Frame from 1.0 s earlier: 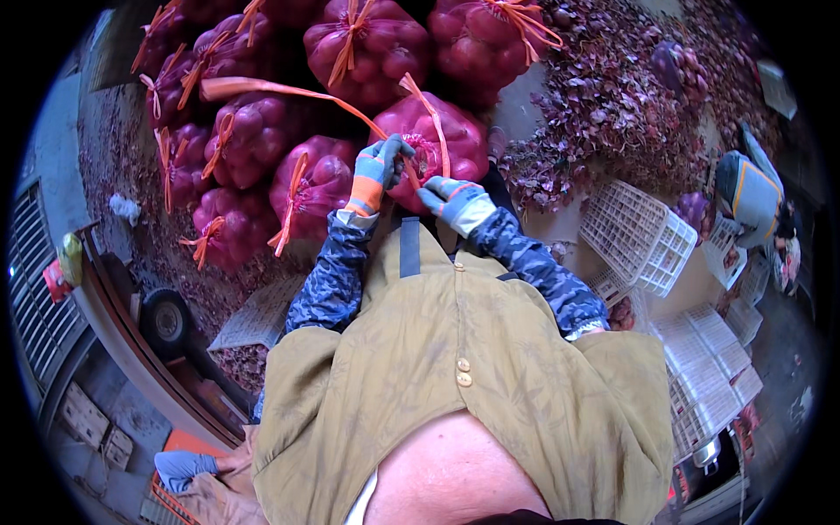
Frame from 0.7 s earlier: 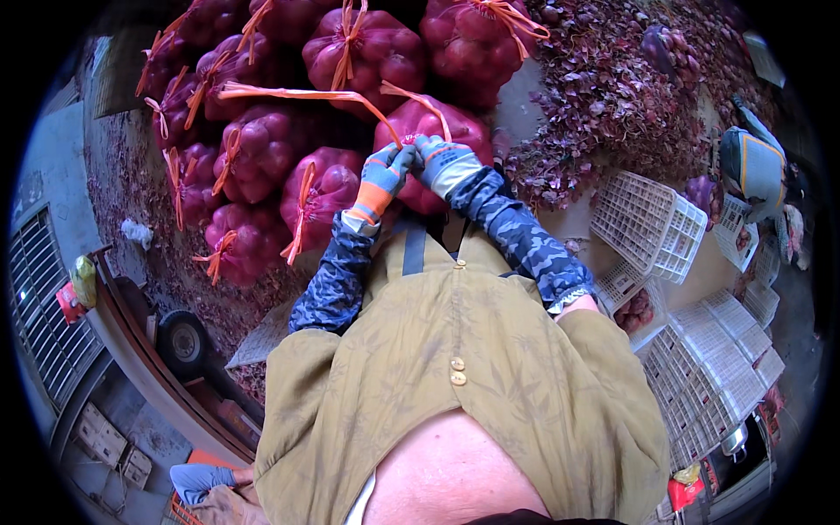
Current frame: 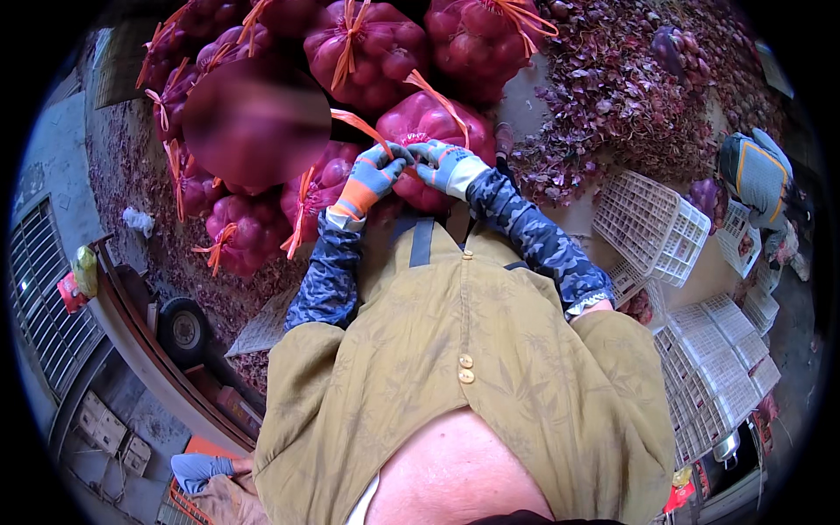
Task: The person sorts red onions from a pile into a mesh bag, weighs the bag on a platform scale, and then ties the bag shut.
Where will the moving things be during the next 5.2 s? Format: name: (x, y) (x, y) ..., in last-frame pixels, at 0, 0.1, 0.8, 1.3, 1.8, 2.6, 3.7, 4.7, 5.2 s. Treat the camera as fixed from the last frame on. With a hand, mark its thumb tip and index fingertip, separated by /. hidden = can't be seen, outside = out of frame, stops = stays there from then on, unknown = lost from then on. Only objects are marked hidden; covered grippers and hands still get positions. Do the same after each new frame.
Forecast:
left hand: (404, 165)/(409, 158) (399, 167)/(406, 160) (356, 165)/(363, 147) (437, 172)/(451, 161) (455, 138)/(451, 118) (450, 178)/(445, 165) (398, 187)/(398, 184) (403, 172)/(404, 164) (403, 171)/(406, 162)
right hand: (416, 174)/(409, 153) (410, 175)/(404, 155) (437, 162)/(440, 140) (458, 145)/(467, 125) (452, 145)/(456, 123) (446, 150)/(447, 129) (432, 199)/(422, 177) (406, 174)/(421, 170) (413, 177)/(418, 166)

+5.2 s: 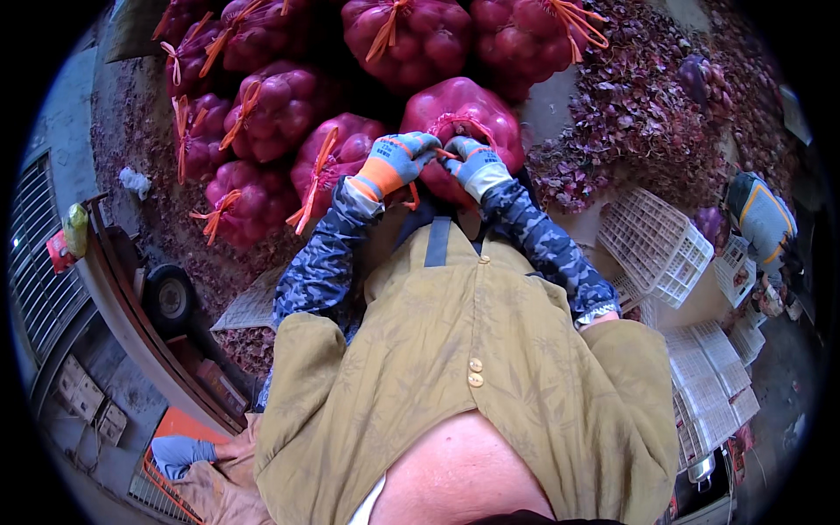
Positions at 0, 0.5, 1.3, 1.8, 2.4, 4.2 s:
left hand: (435, 155)/(439, 146) (422, 141)/(428, 136) (409, 104)/(407, 144) (348, 120)/(351, 138) (417, 112)/(411, 88) (432, 139)/(435, 144)
right hand: (442, 163)/(447, 152) (474, 156)/(480, 148) (479, 89)/(485, 117) (523, 109)/(528, 125) (497, 99)/(500, 112) (473, 153)/(480, 143)

